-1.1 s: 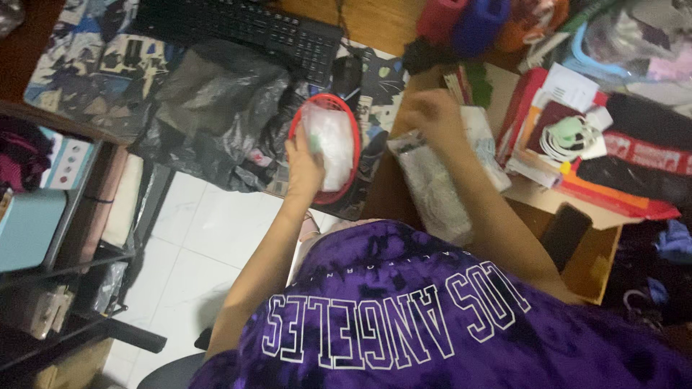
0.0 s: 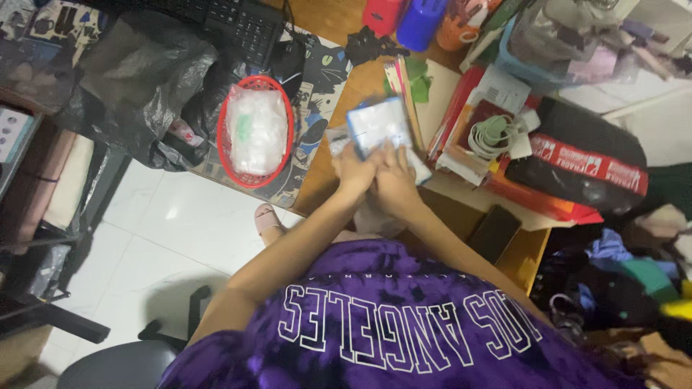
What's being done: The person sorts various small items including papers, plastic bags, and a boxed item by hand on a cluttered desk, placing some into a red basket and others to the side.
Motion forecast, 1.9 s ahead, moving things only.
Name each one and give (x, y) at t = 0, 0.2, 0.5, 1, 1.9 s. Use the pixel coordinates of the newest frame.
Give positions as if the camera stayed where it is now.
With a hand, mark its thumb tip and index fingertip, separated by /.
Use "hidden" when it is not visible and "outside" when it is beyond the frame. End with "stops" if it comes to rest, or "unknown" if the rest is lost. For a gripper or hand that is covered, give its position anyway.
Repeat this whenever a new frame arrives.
white and blue plastic packet: (382, 132) (384, 147) (383, 147) (237, 140) (227, 128)
left hand: (384, 147)/(356, 138) (377, 152)/(353, 137) (385, 150)/(376, 141) (228, 134)/(201, 106) (252, 151)/(232, 110)
right hand: (378, 173)/(386, 144) (401, 150)/(403, 130) (387, 156)/(397, 130) (324, 136)/(324, 113) (246, 163)/(254, 147)

